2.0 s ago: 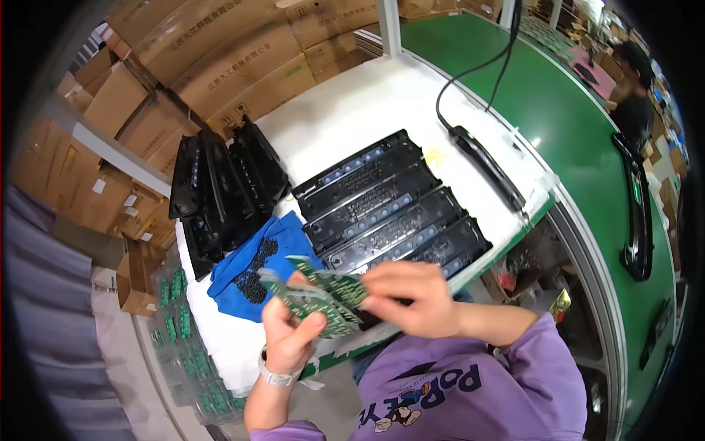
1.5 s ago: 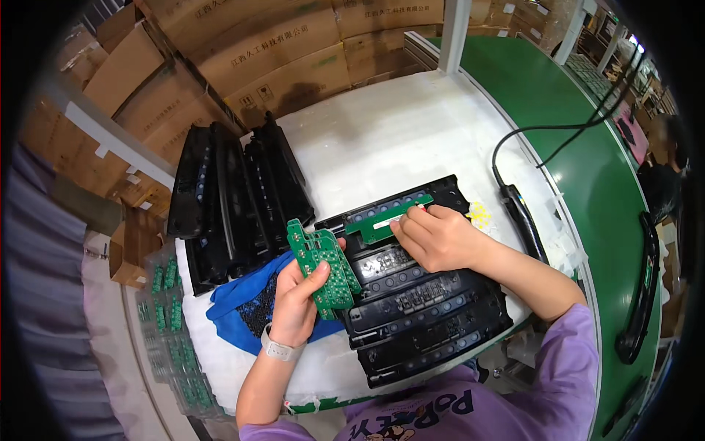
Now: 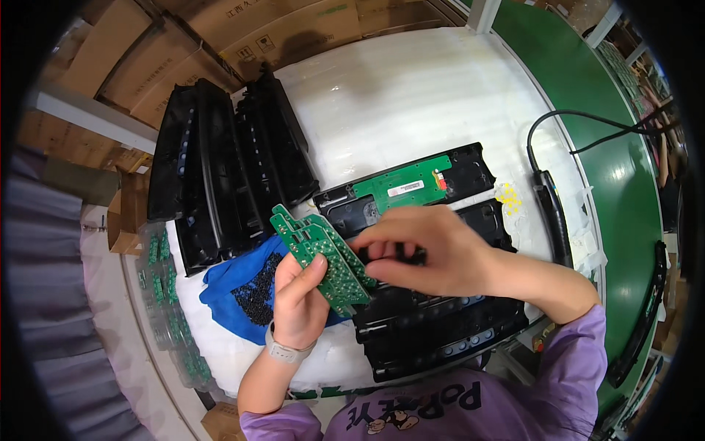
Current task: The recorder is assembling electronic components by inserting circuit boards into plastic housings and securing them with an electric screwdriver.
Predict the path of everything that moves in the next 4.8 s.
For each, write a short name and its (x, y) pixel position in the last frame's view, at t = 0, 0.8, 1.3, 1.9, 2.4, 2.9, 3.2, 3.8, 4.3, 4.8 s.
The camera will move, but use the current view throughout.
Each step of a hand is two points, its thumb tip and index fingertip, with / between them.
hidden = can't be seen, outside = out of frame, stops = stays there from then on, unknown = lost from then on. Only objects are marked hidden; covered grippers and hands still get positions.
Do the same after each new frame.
green circuit board: (339, 256) (450, 268) (472, 284) (419, 256) (415, 256) (413, 255) (427, 257) stops
green circuit board: (328, 261) (343, 289) (361, 299) (345, 287) (350, 286) (349, 284) (338, 299) (338, 349) (341, 339) (437, 306)
green circuit board: (317, 266) (328, 293) (346, 299) (331, 289) (334, 289) (335, 288) (327, 300) (325, 335) (315, 305) (319, 317)
left hand: (317, 257)/(336, 240) (301, 271)/(335, 255) (321, 280)/(351, 266) (309, 276)/(339, 263) (314, 276)/(339, 265) (319, 274)/(347, 259) (292, 277)/(328, 275) (273, 270)/(319, 263) (267, 274)/(331, 257) (274, 282)/(350, 260)
right hand: (378, 270)/(367, 252) (492, 275)/(489, 264) (504, 300)/(502, 295) (420, 237)/(409, 232) (423, 246)/(409, 232) (424, 251)/(414, 228) (371, 295)/(363, 277) (335, 330)/(319, 327) (360, 339)/(351, 326) (451, 291)/(446, 282)

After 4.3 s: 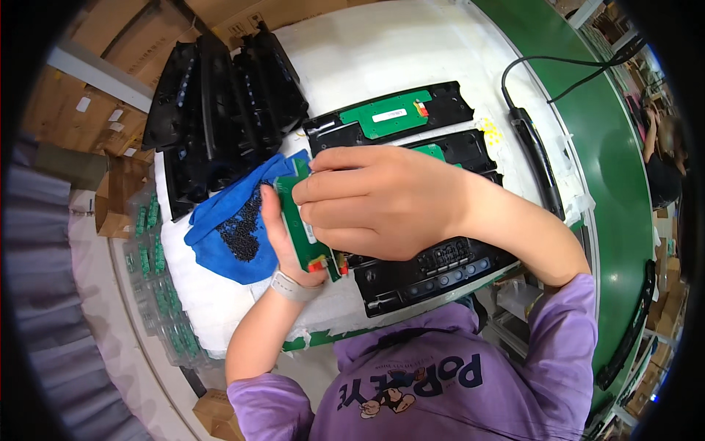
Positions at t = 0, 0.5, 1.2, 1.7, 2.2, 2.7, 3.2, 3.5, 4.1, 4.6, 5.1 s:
green circuit board: (328, 245) (427, 218) (425, 221) (431, 217) stops
green circuit board: (302, 220) (307, 224) (333, 228) (332, 232) (363, 303) (450, 272) stops
black corded electric screwdriver: (538, 162) (538, 162) (538, 162) (538, 162) (538, 162) (538, 162) (538, 162) (538, 162) (538, 162) (534, 157) (571, 106)
handful of small black screws: hidden hidden hidden hidden hidden hidden hidden hidden hidden (250, 209) (347, 168)
left hand: (254, 187)/(319, 168) (261, 187)/(337, 163) (298, 193)/(365, 179) (302, 189)/(366, 174) (298, 200)/(400, 194) (416, 310)/(456, 248) (415, 302)/(441, 255) (417, 300)/(440, 255) (254, 228)/(242, 229) (253, 209)/(259, 211) (338, 163)/(351, 163)
right hand: (349, 238)/(340, 222) (440, 203)/(434, 194) (441, 217)/(438, 189) (414, 233)/(405, 214) (401, 278)/(379, 269) (464, 260)/(455, 253) (467, 264)/(459, 240) (466, 267)/(463, 233) (496, 220)/(501, 199) (525, 158)/(544, 141) (601, 72)/(547, 41)

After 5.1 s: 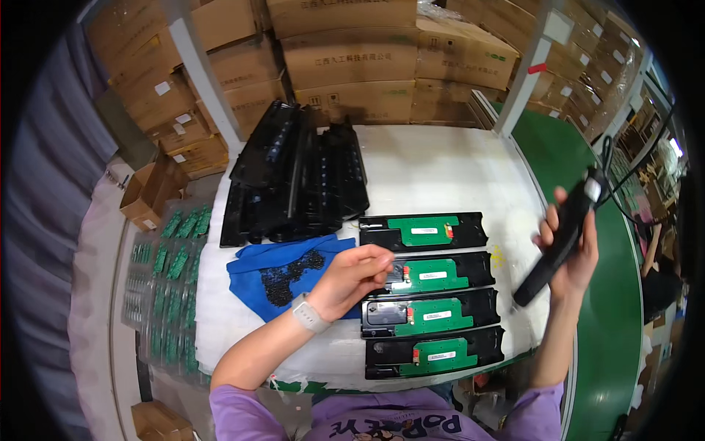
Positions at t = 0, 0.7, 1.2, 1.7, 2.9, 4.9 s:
black corded electric screwdriver: (562, 239) (511, 186) (503, 191) (487, 178) (506, 192) (475, 168)
handful of small black screws: (389, 261) (413, 257) (414, 258) hidden (411, 249) hidden
left hand: (384, 255)/(392, 258) (409, 254)/(418, 261) (411, 256)/(419, 261) (379, 224)/(388, 226) (405, 248)/(411, 244) (398, 242)/(402, 241)
right hand: (589, 210)/(555, 188) (533, 168)/(500, 151) (523, 159)/(496, 152) (463, 177)/(460, 166) (528, 172)/(511, 158) (449, 172)/(455, 168)

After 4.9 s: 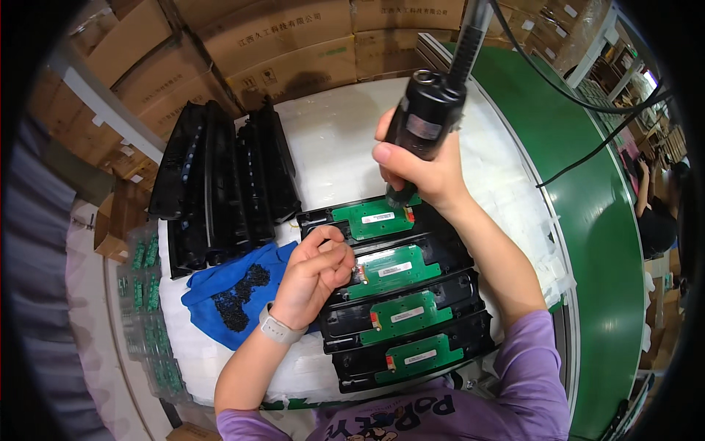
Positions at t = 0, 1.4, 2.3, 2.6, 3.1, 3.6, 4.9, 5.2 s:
black corded electric screwdriver: (419, 135) (433, 120) (361, 117) (447, 146) (453, 156) (432, 158) (361, 130) (356, 127)
left hand: (341, 241)/(346, 239) (327, 235)/(339, 229) (324, 243)/(326, 242) (320, 240)/(327, 245) (329, 248)/(330, 254) (336, 255)/(342, 263) (335, 236)/(337, 236) (326, 229)/(339, 240)
right hand: (379, 149)/(390, 140) (401, 114)/(402, 107) (342, 148)/(357, 143) (425, 129)/(413, 132) (439, 129)/(416, 133) (413, 126)/(402, 130) (325, 143)/(338, 148) (319, 146)/(336, 150)

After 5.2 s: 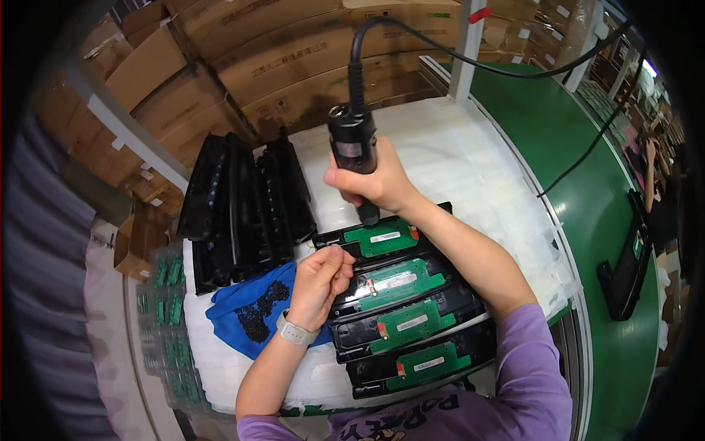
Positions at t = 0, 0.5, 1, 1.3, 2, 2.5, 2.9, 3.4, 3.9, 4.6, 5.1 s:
black corded electric screwdriver: (357, 160) (416, 156) (407, 167) (391, 163) (380, 165) (365, 168) (412, 164) (415, 173) (386, 181) (383, 184) (359, 209)
left hand: (338, 249)/(350, 259) (320, 251)/(323, 247) (322, 267)/(324, 254) (329, 267)/(327, 262) (316, 244)/(327, 239) (319, 245)/(329, 250) (338, 252)/(344, 252) (346, 258)/(350, 257) (317, 244)/(327, 240) (326, 242)/(338, 241) (328, 247)/(339, 251)
right hand: (326, 178)/(341, 180) (384, 148)/(373, 154) (379, 162)/(369, 166) (364, 153)/(360, 159) (348, 176)/(351, 166) (333, 192)/(348, 194) (392, 158)/(375, 150) (423, 136)/(393, 139) (353, 200)/(355, 185) (342, 211)/(349, 195) (328, 240)/(332, 220)

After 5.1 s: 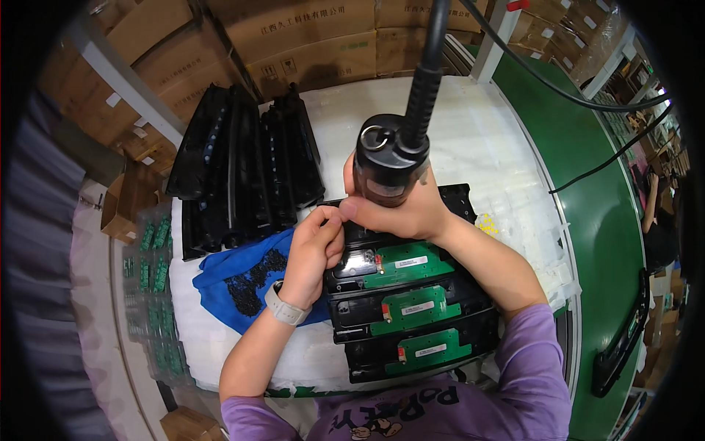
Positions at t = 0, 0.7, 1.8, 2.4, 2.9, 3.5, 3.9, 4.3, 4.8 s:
black corded electric screwdriver: (388, 174) (489, 150) (489, 125) (480, 127) (485, 131) (499, 170) (495, 149) (474, 142) (458, 149)
handful of small black screws: hidden (361, 228) hidden hidden hidden (385, 245) hidden hidden hidden
left hand: (337, 214)/(347, 220) (349, 223)/(360, 225) (339, 219)/(351, 218) (342, 216)/(353, 214) (354, 231)/(361, 228) (377, 248)/(382, 241) (358, 228)/(368, 225) (344, 222)/(355, 221) (357, 228)/(361, 228)
right hand: (348, 206)/(354, 184) (499, 149)/(459, 125) (463, 123)/(460, 117) (454, 123)/(456, 124) (456, 133)/(455, 128) (522, 145)/(483, 135) (482, 134)/(462, 127) (443, 147)/(440, 138) (419, 172)/(427, 161)

